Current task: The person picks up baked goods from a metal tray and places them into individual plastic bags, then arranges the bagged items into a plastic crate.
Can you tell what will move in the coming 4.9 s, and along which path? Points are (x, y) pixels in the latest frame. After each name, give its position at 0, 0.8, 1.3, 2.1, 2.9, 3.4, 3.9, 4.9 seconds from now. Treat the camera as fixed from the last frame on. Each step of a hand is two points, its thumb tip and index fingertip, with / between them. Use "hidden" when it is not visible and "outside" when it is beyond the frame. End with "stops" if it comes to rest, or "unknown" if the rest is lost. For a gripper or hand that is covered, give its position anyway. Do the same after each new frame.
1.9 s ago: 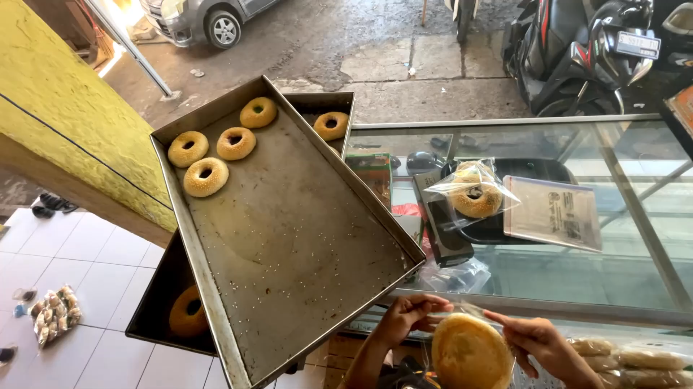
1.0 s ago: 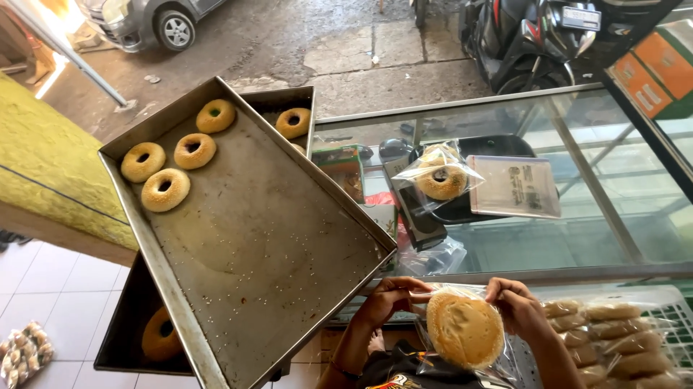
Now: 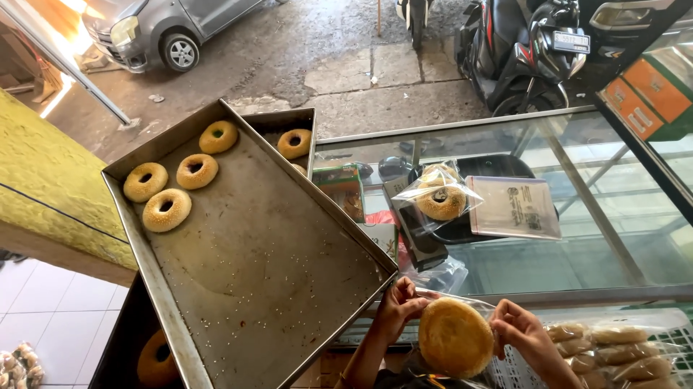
bagged ring-shaped bun: (456, 338) (463, 339) (472, 340) (482, 343) (483, 342) (509, 359) (585, 367) (654, 357)
left hand: (424, 299)/(410, 292) (442, 305)/(429, 295) (452, 299)/(441, 291) (464, 298)/(453, 291) (466, 297)/(456, 290) (501, 321)/(491, 311) (474, 322)/(485, 313) (414, 354)/(411, 353)
right hand: (502, 320)/(498, 326) (521, 319)/(502, 312) (508, 346)/(498, 328) (526, 353)/(512, 334) (529, 359)/(513, 337) (526, 366)/(516, 334) (593, 380)/(597, 368) (648, 382)/(674, 368)

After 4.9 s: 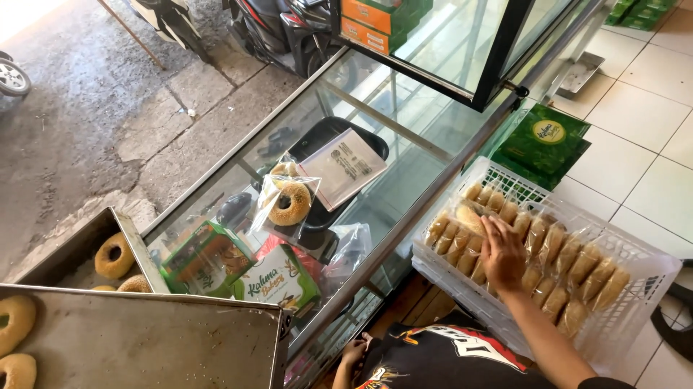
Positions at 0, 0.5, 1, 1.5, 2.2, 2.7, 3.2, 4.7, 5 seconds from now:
bagged ring-shaped bun: (472, 220) (462, 237) (462, 237) (448, 237) (437, 277) stops
bagged ring-shaped bun: (286, 202) (286, 202) (286, 202) (286, 202) (286, 202) (326, 215) (388, 285) (391, 326) (390, 325)
left hand: (370, 338)/(369, 337) (365, 347)/(365, 348) (361, 343)/(363, 344) (356, 360)/(358, 359) (355, 360)/(355, 352) (342, 380)/(348, 362) (322, 353)/(289, 318) (356, 310)/(354, 294) (356, 308)/(354, 292)
right hand: (486, 234)/(488, 215) (459, 267)/(456, 240) (465, 241)/(470, 219) (446, 233)/(444, 218) (302, 247)/(290, 235) (307, 209)/(309, 204) (369, 262)/(371, 257) (359, 293)/(358, 288) (359, 286)/(363, 283)

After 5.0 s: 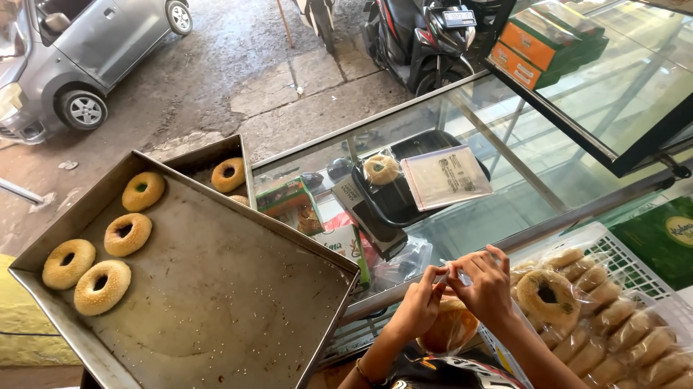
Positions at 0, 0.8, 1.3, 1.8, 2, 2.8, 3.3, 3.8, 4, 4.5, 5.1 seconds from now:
bagged ring-shaped bun: (447, 324) (442, 321) (435, 311) (430, 295) (430, 290) (460, 278) (482, 301) (501, 309) (515, 310) (519, 298) (468, 286)
left hand: (442, 285)/(446, 270) (418, 272)/(427, 261) (408, 265)/(416, 253) (392, 249)/(402, 237) (393, 244)/(402, 232) (423, 229)/(427, 206) (446, 255)/(464, 241) (451, 263)/(475, 261) (471, 256)/(467, 265) (500, 256)/(485, 251) (473, 256)/(478, 252)
right hand: (451, 267)/(456, 267) (520, 233)/(513, 235) (553, 230)/(541, 233) (510, 251)/(501, 255) (500, 249)/(500, 269) (503, 252)/(491, 237) (536, 271)/(520, 254) (562, 291)/(554, 285) (581, 291)/(578, 297) (584, 299)/(586, 310) (481, 355)/(481, 336)

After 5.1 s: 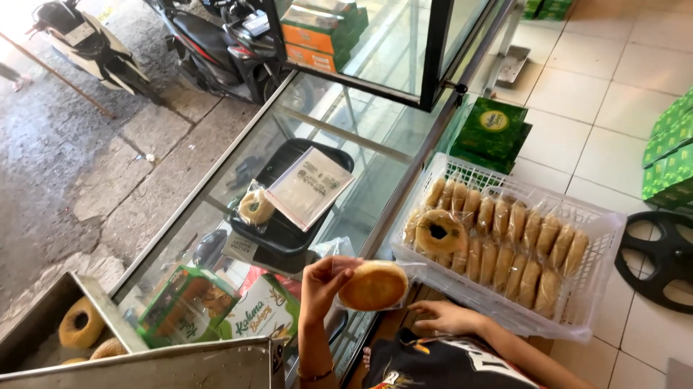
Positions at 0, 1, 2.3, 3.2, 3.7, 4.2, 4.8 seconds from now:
bagged ring-shaped bun: (372, 286) (468, 277) (493, 252) stops
left hand: (351, 268)/(355, 260) (426, 262)/(430, 244) (465, 270)/(456, 241) (462, 240)/(469, 215) (473, 254)/(477, 231) (469, 257)/(474, 235) (469, 259)/(473, 237)
right hand: (423, 327)/(417, 307) (480, 300)/(468, 277) (480, 276)/(498, 242) (483, 272)/(499, 244) stops

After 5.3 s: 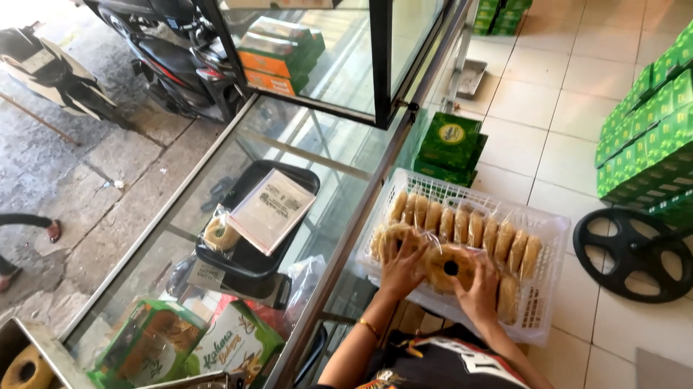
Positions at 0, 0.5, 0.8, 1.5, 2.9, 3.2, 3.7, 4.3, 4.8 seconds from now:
left hand: (429, 276)/(431, 246) (407, 251)/(378, 231) (409, 256)/(381, 236) (414, 254)/(392, 231) (406, 241)/(382, 226) (409, 242)/(376, 227) (409, 245)/(379, 230) (409, 248)/(381, 232) (408, 253)/(376, 230)
right hand: (451, 277)/(470, 251) (463, 271)/(489, 253) (467, 272)/(490, 255) (473, 269)/(496, 253) (454, 257)/(458, 230) (450, 256)/(453, 232) (452, 256)/(454, 233) (442, 256)/(442, 232) (439, 259)/(442, 235)

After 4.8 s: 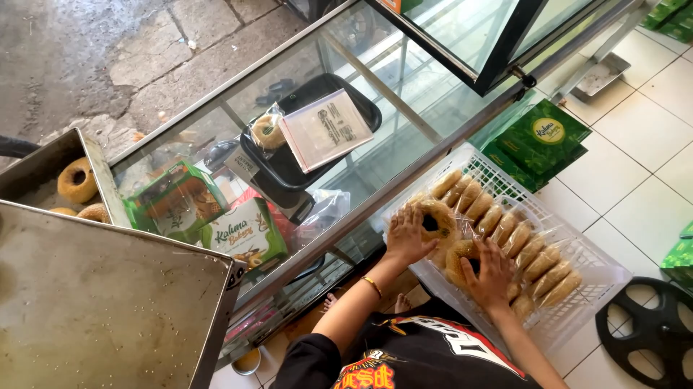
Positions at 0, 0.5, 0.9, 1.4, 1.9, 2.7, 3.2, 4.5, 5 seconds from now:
bagged ring-shaped bun: (431, 221) (427, 222) (415, 227) (422, 231) stops
empty clear plastic bag: hidden hidden hidden (310, 151) (316, 149) (302, 268) (335, 256) (393, 291) (398, 294)
left hand: (436, 240)/(415, 204) (367, 266)/(357, 239) (326, 294)/(324, 279) (277, 330)/(275, 312) (271, 337)/(271, 320) (308, 287)/(294, 255) (330, 262)/(314, 275) (368, 285)/(374, 278) (370, 297)/(384, 295)
right hand: (464, 260)/(479, 239) (450, 268)/(466, 243) (396, 234)/(404, 208) (312, 185)/(313, 182) (318, 187)/(322, 179) (324, 268)/(317, 264) (336, 275)/(344, 262) (412, 278)/(407, 278) (419, 271)/(416, 272)

